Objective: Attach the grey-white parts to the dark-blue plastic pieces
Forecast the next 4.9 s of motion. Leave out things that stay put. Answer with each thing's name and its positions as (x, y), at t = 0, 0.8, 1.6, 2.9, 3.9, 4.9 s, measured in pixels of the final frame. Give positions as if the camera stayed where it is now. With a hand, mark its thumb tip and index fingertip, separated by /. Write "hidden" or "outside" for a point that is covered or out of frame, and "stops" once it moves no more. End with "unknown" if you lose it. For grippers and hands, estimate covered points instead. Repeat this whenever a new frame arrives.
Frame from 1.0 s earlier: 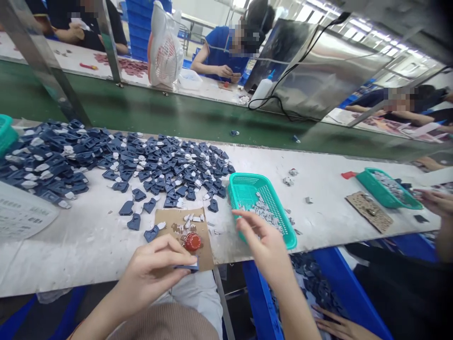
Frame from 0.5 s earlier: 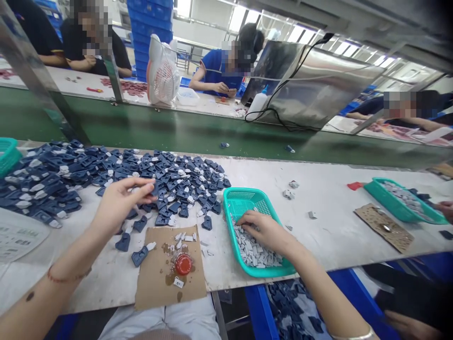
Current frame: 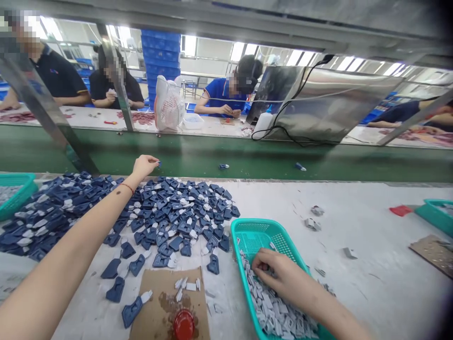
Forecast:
dark-blue plastic piece with white tip: (156, 165) (121, 164) stops
dark-blue plastic piece with white tip: (224, 166) (217, 168) (209, 177) outside outside outside
small grey-white part: hidden hidden hidden (167, 333) outside hidden
left hand: (160, 161)/(158, 161) (214, 173)/(213, 168) (207, 175)/(206, 165) outside outside outside
right hand: (257, 266)/(256, 276) (257, 262)/(253, 266) (256, 256)/(251, 258) (163, 339)/(167, 334) outside outside

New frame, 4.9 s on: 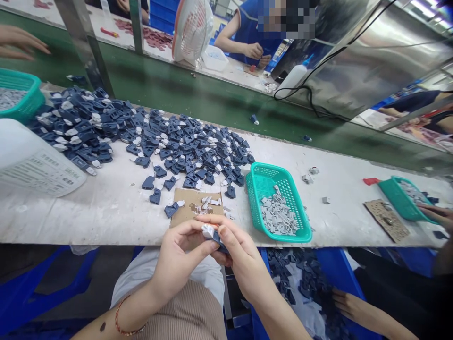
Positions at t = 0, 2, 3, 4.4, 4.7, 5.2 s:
dark-blue plastic piece with white tip: (214, 236) hidden (133, 82) stops
dark-blue plastic piece with white tip: (255, 119) (255, 119) (196, 141) (210, 221) stops
small grey-white part: hidden hidden (240, 211) (225, 218) (219, 217) (216, 221)
right hand: (216, 222)/(197, 221) (275, 191)/(269, 194) (248, 215)/(244, 213) (226, 218)/(224, 217) (220, 219)/(218, 217) (220, 216)/(215, 217)

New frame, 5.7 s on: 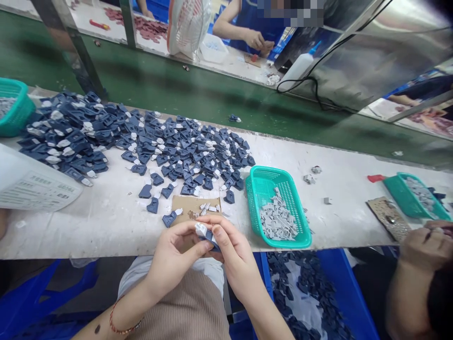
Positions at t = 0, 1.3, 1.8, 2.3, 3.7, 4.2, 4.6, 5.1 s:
dark-blue plastic piece with white tip: (207, 234) hidden hidden hidden (122, 103) stops
dark-blue plastic piece with white tip: (234, 118) (234, 118) (219, 110) (201, 100) (184, 232) (196, 238) (201, 239) (201, 243)
small grey-white part: hidden hidden hidden hidden (213, 230) (216, 233) (205, 247) (206, 253)
right hand: (212, 223)/(197, 223) (356, 185)/(355, 179) (318, 183)/(313, 179) (271, 205)/(265, 201) (218, 229)/(213, 231) (216, 235)/(215, 233) (205, 249)/(202, 246) (204, 259)/(204, 252)

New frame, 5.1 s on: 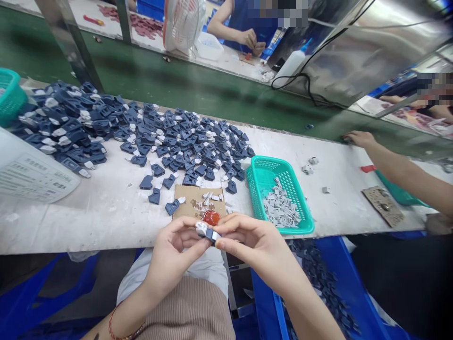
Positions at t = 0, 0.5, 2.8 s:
dark-blue plastic piece with white tip: (207, 232) (215, 232) (194, 95)
left hand: (212, 239)/(205, 228) (222, 237)/(214, 229) (192, 93)/(187, 94)
right hand: (215, 241)/(214, 235) (220, 219)/(202, 217) (295, 176)/(290, 177)

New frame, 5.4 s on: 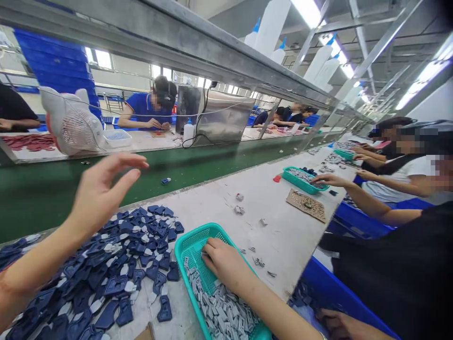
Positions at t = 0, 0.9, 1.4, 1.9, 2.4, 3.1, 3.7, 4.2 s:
dark-blue plastic piece with white tip: (166, 180) (153, 187) (146, 190) (95, 250) hidden outside outside hidden
right hand: (207, 254)/(207, 259) (204, 252)/(205, 259) (206, 256)/(207, 262) (203, 264)/(202, 250) (201, 252)/(200, 253) outside outside unknown

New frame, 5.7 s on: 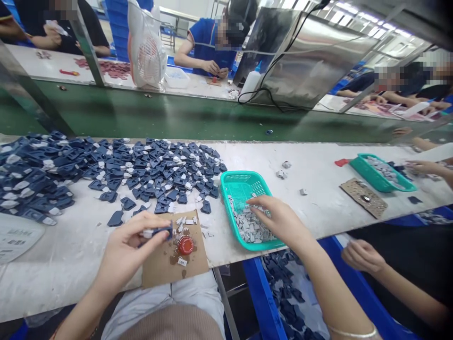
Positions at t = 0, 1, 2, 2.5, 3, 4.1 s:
dark-blue plastic piece with white tip: (161, 231) (149, 123) (115, 130) stops
dark-blue plastic piece with white tip: hidden hidden (152, 156) (150, 249) (159, 256) (162, 271)
small grey-white part: hidden (242, 197) (207, 231) (182, 245) (178, 248) (172, 274)
left hand: (166, 232)/(170, 227) (163, 127)/(164, 125) (158, 161)/(152, 152) (153, 254)/(150, 246) (162, 262)/(156, 257) (169, 273)/(163, 267)
right hand: (250, 207)/(244, 205) (245, 195)/(239, 195) (213, 232)/(210, 230) (187, 245)/(182, 248) (177, 251)/(178, 247) (170, 254)/(164, 248)

